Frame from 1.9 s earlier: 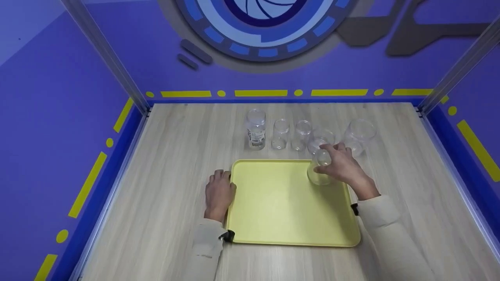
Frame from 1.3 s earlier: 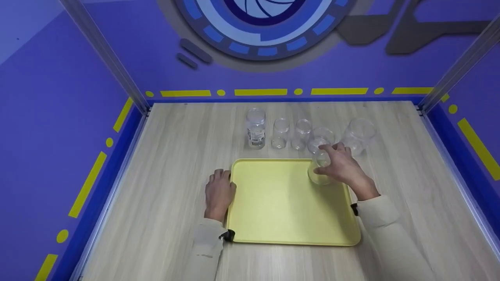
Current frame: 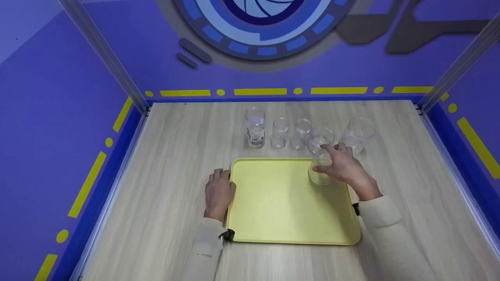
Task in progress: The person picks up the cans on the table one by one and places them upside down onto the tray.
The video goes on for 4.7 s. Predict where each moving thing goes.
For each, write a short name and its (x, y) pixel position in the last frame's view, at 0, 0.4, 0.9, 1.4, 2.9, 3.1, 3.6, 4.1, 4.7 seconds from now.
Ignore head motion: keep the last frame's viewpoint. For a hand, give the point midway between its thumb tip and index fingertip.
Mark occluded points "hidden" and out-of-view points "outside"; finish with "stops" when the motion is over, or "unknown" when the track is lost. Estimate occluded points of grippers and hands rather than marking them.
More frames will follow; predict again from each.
right hand: (319, 160) (325, 152) (328, 150) (331, 148) (335, 145) (337, 143) (340, 139) (343, 137) (345, 135)

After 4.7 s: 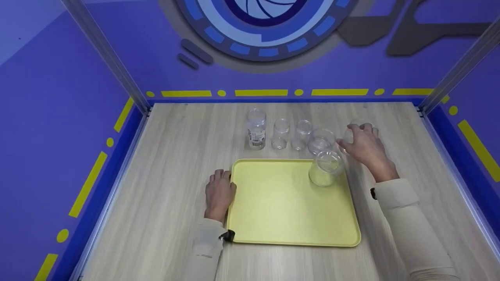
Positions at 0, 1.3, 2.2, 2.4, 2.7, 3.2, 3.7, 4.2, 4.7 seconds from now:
right hand: (346, 136) (354, 130) stops

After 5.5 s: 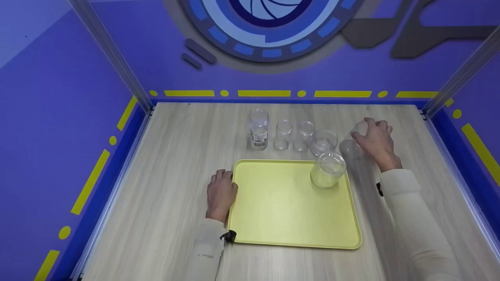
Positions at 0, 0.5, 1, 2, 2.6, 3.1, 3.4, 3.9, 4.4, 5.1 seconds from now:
right hand: (361, 128) (363, 128) (369, 128) (382, 130) (387, 133) (388, 136) (387, 136) (388, 137) (387, 137) (379, 136)

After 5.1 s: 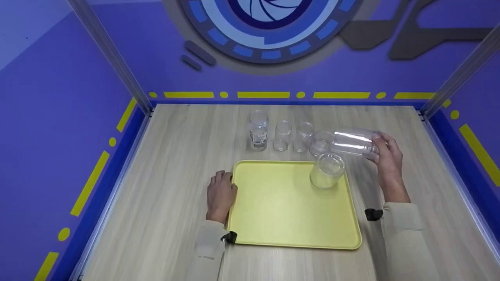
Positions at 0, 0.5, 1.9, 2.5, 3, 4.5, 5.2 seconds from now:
tall wide clear plastic can: (358, 144) (354, 143) (347, 144) (342, 145) (337, 147) (326, 151) (322, 153)
right hand: (378, 137) (375, 137) (367, 138) (363, 139) (360, 140) (346, 145) (344, 146)

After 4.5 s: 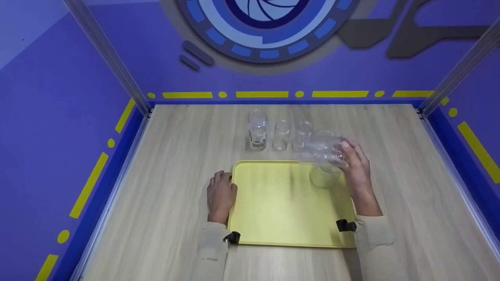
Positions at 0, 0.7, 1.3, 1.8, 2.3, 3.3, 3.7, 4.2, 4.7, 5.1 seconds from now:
tall wide clear plastic can: (325, 150) (322, 152) (320, 153) (320, 153) (318, 154) (316, 156) (314, 157) (313, 158) (311, 159) (310, 160)
left hand: (236, 181) (240, 173) (241, 167) (243, 162) (249, 156) (270, 153) (278, 153) (283, 153) (285, 153) (287, 153)
right hand: (345, 144) (343, 145) (342, 146) (342, 148) (341, 149) (337, 149) (336, 149) (335, 148) (334, 149) (331, 150)

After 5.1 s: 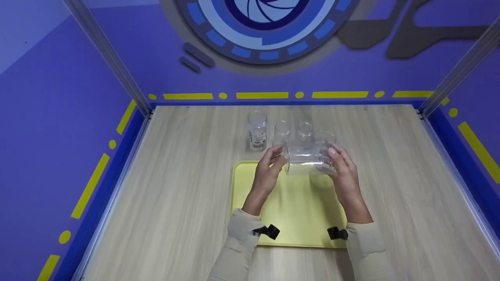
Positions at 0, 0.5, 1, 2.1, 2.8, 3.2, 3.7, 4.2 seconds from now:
tall wide clear plastic can: (309, 160) (308, 161) (305, 162) (299, 164) (295, 165) (292, 165) (288, 165) (284, 165)
left hand: (287, 154) (288, 153) (288, 153) (285, 153) (281, 154) (278, 154) (274, 154) (270, 154)
right hand: (331, 150) (330, 151) (327, 152) (324, 153) (325, 154) (332, 152) (338, 150) (343, 149)

